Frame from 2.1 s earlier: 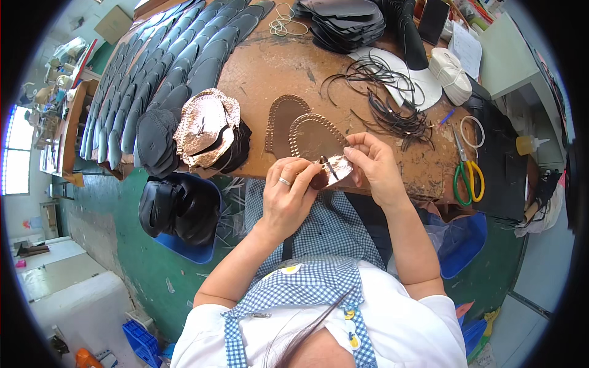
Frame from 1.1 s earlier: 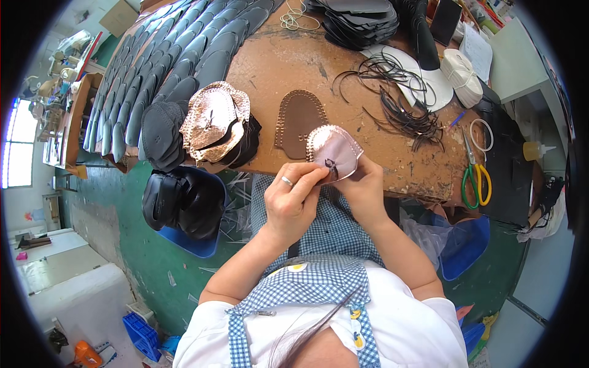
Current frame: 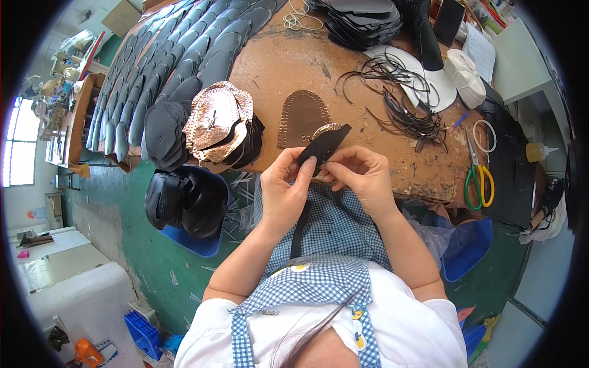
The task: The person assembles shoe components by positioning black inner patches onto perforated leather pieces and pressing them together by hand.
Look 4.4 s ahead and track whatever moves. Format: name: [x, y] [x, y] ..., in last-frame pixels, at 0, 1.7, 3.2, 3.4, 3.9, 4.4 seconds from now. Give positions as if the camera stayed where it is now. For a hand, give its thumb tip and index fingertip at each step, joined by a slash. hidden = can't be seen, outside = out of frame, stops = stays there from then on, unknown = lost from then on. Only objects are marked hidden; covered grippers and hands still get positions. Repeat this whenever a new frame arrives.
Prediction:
perforated copper leather shoe piece: [323, 145] [338, 148] [324, 149] [316, 145] [309, 148] [310, 150]
thin dark leather lace: [322, 167] [344, 169] [333, 170] [330, 168] stops
left hand: [314, 161]/[315, 153] [336, 168]/[330, 169] [326, 172]/[328, 166] [325, 173]/[328, 168] [319, 160]/[322, 161] [319, 166]/[321, 159]
right hand: [331, 166]/[330, 160] [349, 169]/[353, 164] [341, 170]/[342, 167] [339, 170]/[340, 165] [337, 175]/[335, 167] [336, 172]/[334, 171]

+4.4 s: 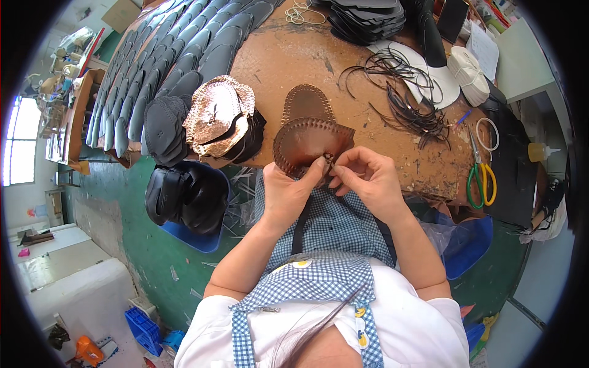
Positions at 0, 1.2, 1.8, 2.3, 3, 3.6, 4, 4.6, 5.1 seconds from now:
perforated copper leather shoe piece: [313, 145] [311, 145] [318, 151] [318, 154] [328, 145] [336, 154] [343, 147] [214, 115] [214, 115]
thin dark leather lace: [329, 162] hidden hidden hidden [342, 163] [331, 156] [339, 160] hidden hidden
thin dark leather lace: hidden hidden hidden hidden hidden hidden hidden [347, 79] [388, 55]
left hand: [322, 161]/[324, 155] [323, 157]/[326, 150] [322, 156]/[326, 154] [321, 156]/[323, 148] [330, 163]/[322, 153] [321, 158]/[316, 155] [327, 165]/[319, 164] [179, 123]/[159, 112] [297, 141]/[275, 138]
right hand: [339, 168]/[337, 166] [335, 173]/[338, 162] [343, 173]/[345, 161] [346, 173]/[352, 162] [352, 166]/[349, 156] [351, 166]/[346, 152] [360, 158]/[354, 149] [353, 75]/[347, 70] [394, 58]/[395, 58]

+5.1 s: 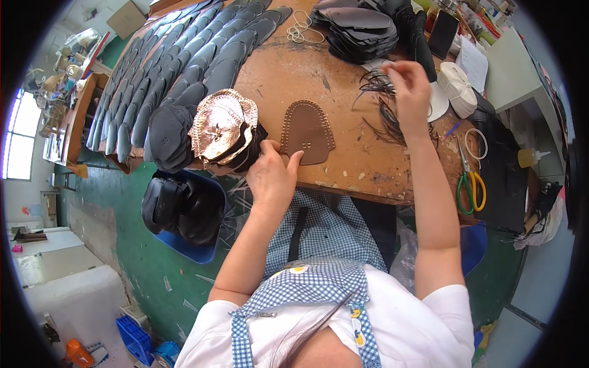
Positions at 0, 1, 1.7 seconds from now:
perforated copper leather shoe piece: [306, 132] [322, 153] [321, 153]
thin dark leather lace: [381, 74] [334, 177] [331, 180]
left hand: [296, 153]/[275, 150] [305, 165]/[317, 166] [318, 175]/[322, 166]
right hand: [387, 76]/[388, 76] [340, 171]/[340, 168] [334, 175]/[337, 171]

